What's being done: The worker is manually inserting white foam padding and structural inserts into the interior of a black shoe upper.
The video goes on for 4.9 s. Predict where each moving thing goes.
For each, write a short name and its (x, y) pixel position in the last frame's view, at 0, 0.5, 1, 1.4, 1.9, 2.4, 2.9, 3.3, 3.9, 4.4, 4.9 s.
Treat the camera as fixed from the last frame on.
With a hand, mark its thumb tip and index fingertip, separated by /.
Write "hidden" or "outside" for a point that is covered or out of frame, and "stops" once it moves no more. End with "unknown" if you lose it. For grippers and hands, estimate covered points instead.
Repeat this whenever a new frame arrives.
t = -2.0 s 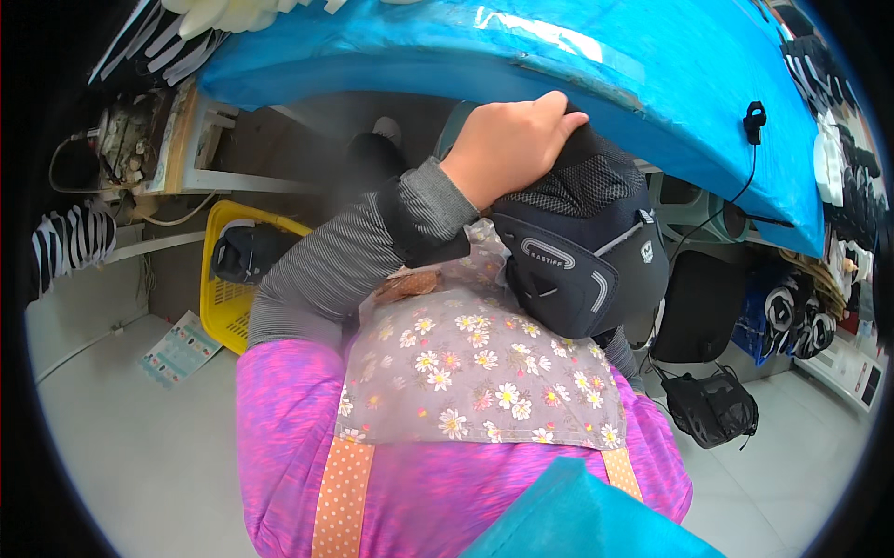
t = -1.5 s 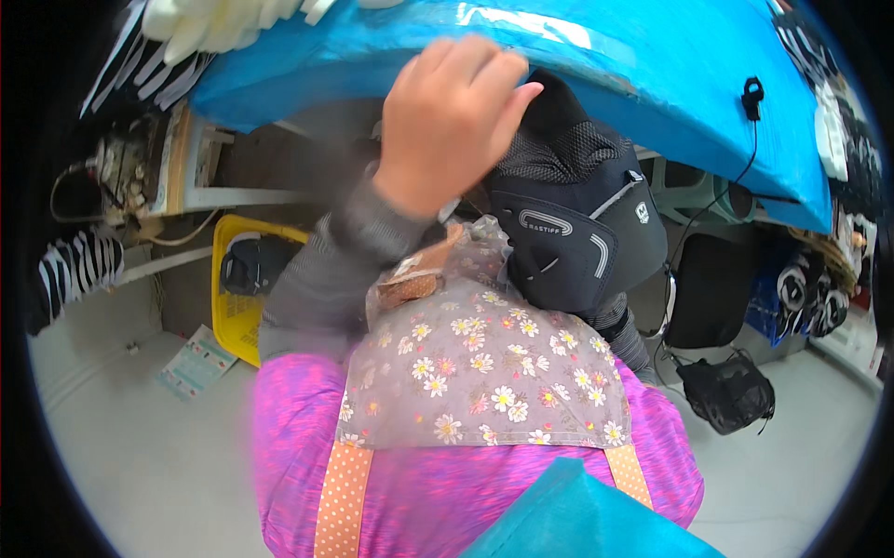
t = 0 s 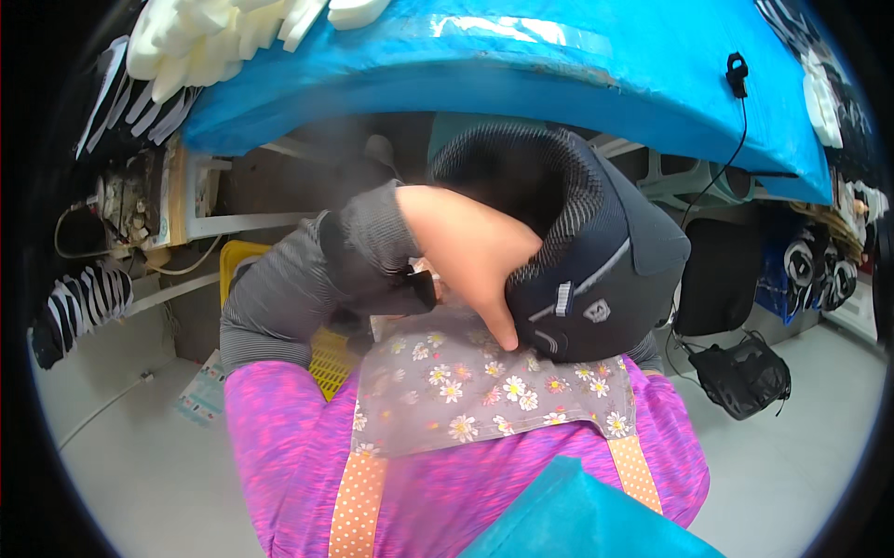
black shoe upper: (587, 244) (581, 224) (567, 223) (577, 229) (574, 237) (562, 232) (573, 243) (577, 247) (578, 254) (575, 256) (602, 250)
left hand: (507, 343)/(521, 307) (471, 247)/(532, 181) (512, 131)/(518, 108) (519, 131)/(515, 140) (527, 150)/(502, 155) (515, 136)/(493, 143) (544, 137)/(520, 148) (551, 142)/(528, 151) (550, 156)/(525, 166) (538, 179)/(521, 175) (562, 276)/(568, 211)
right hand: (615, 216)/(570, 186) (621, 191)/(573, 164) (605, 201)/(558, 179) (604, 206)/(558, 187) (605, 213)/(561, 195) (585, 211)/(542, 196) (582, 214)/(541, 201) (586, 219)/(548, 206) (611, 225)/(574, 208) (616, 223)/(578, 207) (619, 230)/(584, 213)

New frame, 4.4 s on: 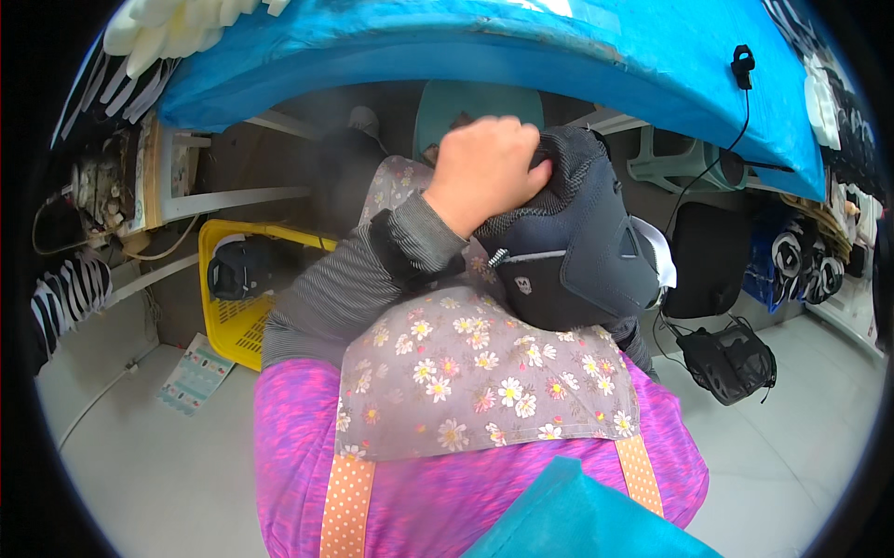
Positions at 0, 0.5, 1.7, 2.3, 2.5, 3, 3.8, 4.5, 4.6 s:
black shoe upper: (576, 237) (606, 232) (611, 245) (564, 216) (497, 98) (533, 137) (539, 110) (546, 113) (567, 141)
left hand: (541, 155)/(523, 150) (569, 258)/(577, 190) (542, 321)/(605, 270) (484, 262)/(500, 226) (347, 155)/(410, 93) (350, 190)/(442, 113) (412, 237)/(466, 107) (422, 215)/(482, 97) (460, 193)/(485, 151)

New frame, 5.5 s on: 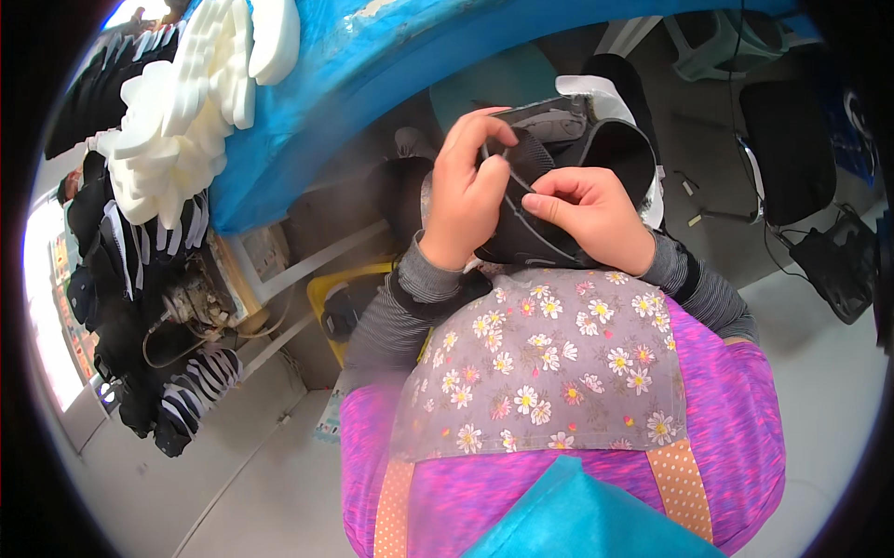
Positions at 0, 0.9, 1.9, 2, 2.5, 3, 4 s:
black shoe upper: (559, 174) (560, 169) (568, 176) (568, 177) (551, 204) (565, 187) (547, 213)
left hand: (492, 162)/(508, 140) (508, 150)/(517, 134) (540, 204)/(516, 140) (532, 204)/(519, 142) (493, 202)/(501, 143) (490, 210)/(502, 154) (498, 202)/(524, 155)
right hand: (532, 204)/(531, 208) (548, 214)/(541, 203) (563, 220)/(522, 199) (569, 215)/(527, 201) (538, 178)/(543, 166) (528, 217)/(534, 208) (544, 186)/(554, 179)

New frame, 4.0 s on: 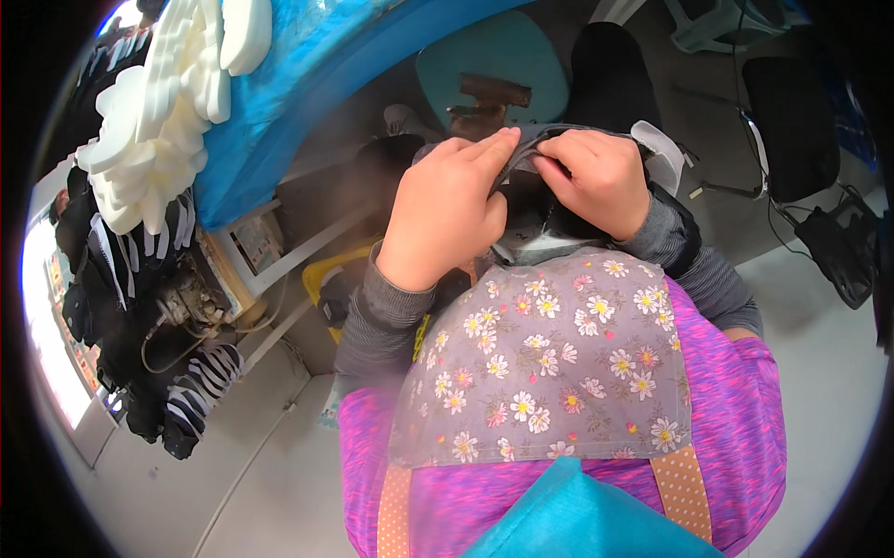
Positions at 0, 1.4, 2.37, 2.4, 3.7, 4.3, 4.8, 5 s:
black shoe upper: (545, 193) (546, 196) (541, 201) (541, 201) (530, 179) (538, 167) (548, 158) (539, 155)
left hand: (491, 182)/(517, 130) (494, 167)/(515, 142) (519, 176)/(526, 150) (520, 176)/(525, 151) (503, 151)/(485, 137) (495, 152)/(481, 139) (501, 153)/(490, 133) (512, 144)/(500, 124)
right hand: (540, 163)/(550, 155) (539, 180)/(557, 179) (553, 177)/(571, 179) (552, 175)/(571, 178) (546, 140)/(569, 132) (580, 137)/(598, 131) (574, 95)/(589, 86) (563, 96)/(579, 86)

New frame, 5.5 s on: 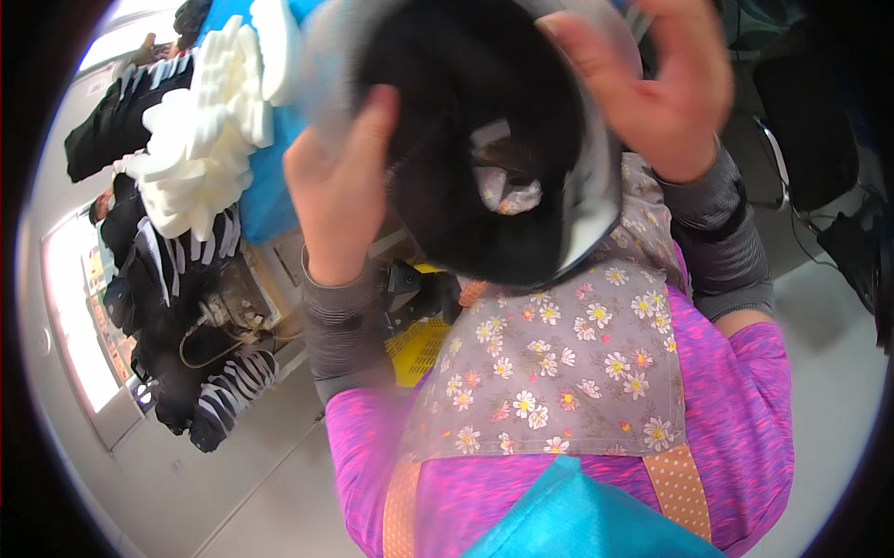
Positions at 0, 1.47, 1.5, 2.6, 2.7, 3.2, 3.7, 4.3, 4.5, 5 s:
black shoe upper: (482, 139) (432, 241) (433, 242) (462, 241) (463, 240) (468, 234) (476, 232) (460, 227) (450, 225) (465, 229)
left hand: (385, 98)/(387, 119) (512, 252)/(513, 242) (514, 252)/(513, 243) (486, 216)/(482, 212) (485, 213)/(480, 212) (485, 201)/(475, 208) (465, 186)/(457, 197) (491, 210)/(477, 205) (502, 222)/(497, 222) (488, 201)/(481, 203)
right hand: (561, 25)/outside (522, 203)/(488, 167) (524, 205)/(491, 172) (529, 201)/(524, 199) (530, 200)/(526, 198) (501, 210)/(529, 189) (510, 211)/(510, 194) (512, 199)/(494, 171) (516, 197)/(498, 172) (510, 201)/(504, 179)

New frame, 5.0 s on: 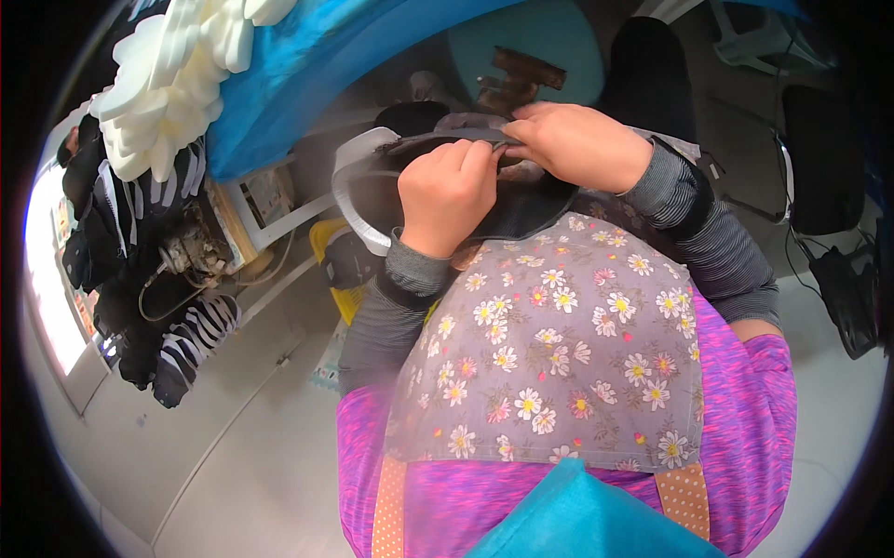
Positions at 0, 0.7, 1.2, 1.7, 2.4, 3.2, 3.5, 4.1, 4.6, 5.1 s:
black shoe upper: (461, 181) (466, 168) (464, 158) (474, 163) (477, 159) (477, 158) (476, 156) (479, 165) (468, 171) (455, 142)
left hand: (492, 153)/(485, 155) (487, 163)/(465, 159) (492, 181)/(493, 143) (485, 167)/(473, 139) (474, 133)/(456, 125) (471, 119)/(470, 104) (446, 125)/(421, 117) (418, 125)/(388, 122) (407, 146)/(379, 130) (330, 109)/(297, 78)
right hand: (517, 157)/(512, 131) (512, 135)/(522, 126) (523, 136)/(528, 125) (537, 126)/(543, 124) (533, 126)/(524, 106) (517, 122)/(508, 107) (494, 109)/(504, 101) (477, 124)/(475, 102) (498, 127)/(503, 105) (518, 96)/(525, 73)

